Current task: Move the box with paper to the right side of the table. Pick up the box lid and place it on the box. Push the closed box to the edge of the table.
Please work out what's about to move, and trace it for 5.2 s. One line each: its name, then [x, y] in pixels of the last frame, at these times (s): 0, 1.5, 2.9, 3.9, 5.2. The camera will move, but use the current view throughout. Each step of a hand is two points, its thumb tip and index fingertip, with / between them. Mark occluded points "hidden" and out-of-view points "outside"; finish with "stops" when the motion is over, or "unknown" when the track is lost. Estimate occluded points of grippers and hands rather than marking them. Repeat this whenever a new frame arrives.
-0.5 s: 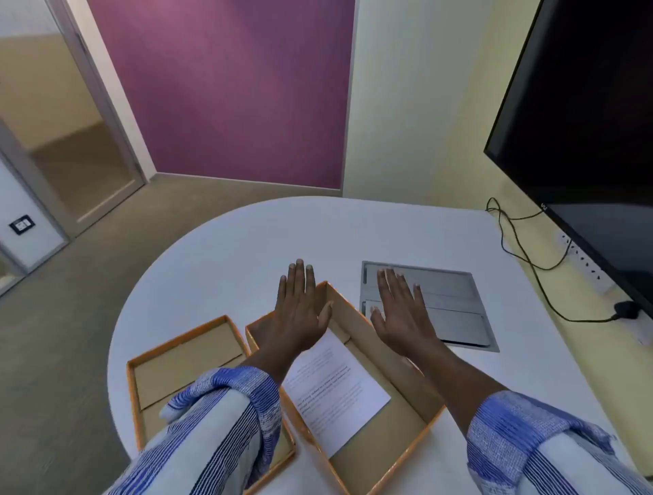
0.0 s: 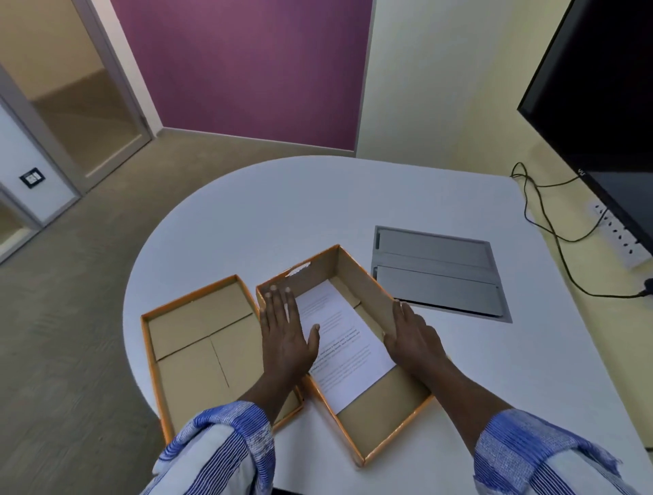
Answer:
orange cardboard box base: [349, 353] [392, 437] stops
glossy orange box lid: [214, 357] [214, 357] [162, 316] [355, 322] [389, 367]
left hand: [316, 318]/[286, 285] [302, 292]/[289, 287] [148, 298]/[178, 314] [301, 280]/[291, 286] [359, 412]/[312, 349]
right hand: [387, 327]/[398, 299] [390, 318]/[409, 302] [180, 316]/[194, 316] [422, 287]/[421, 316] [413, 436]/[440, 399]

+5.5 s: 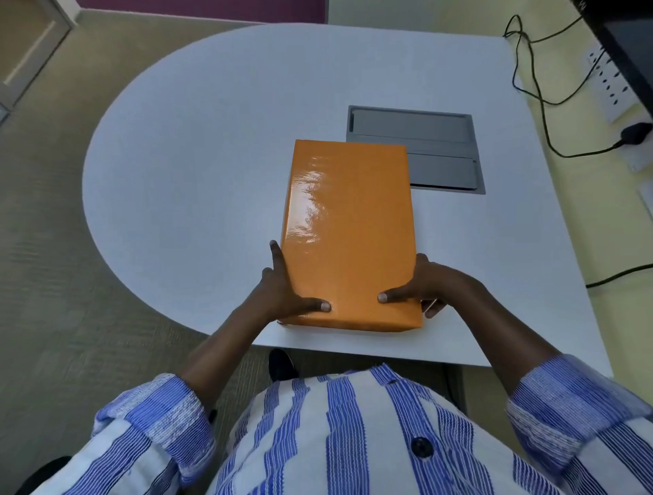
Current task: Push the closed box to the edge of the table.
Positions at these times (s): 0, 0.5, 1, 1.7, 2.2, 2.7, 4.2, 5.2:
orange cardboard box base: [350, 253] [350, 253] [350, 253] [350, 253] [326, 172] [328, 200] outside outside
glossy orange box lid: [350, 233] [351, 232] [350, 231] [351, 231] [350, 232] [350, 235] [561, 252] [600, 249]
left hand: [330, 305]/[277, 239] [334, 295]/[284, 226] [334, 242]/[306, 200] [345, 188]/[320, 157] [314, 179]/[288, 160] [304, 200]/[318, 209] [514, 222]/[495, 223] [498, 225]/[458, 220]
right hand: [378, 300]/[409, 264] [376, 288]/[419, 238] [359, 234]/[391, 202] [353, 189]/[378, 159] [383, 184]/[417, 167] [397, 198]/[397, 221] [554, 232]/[576, 208] [519, 227]/[540, 202]

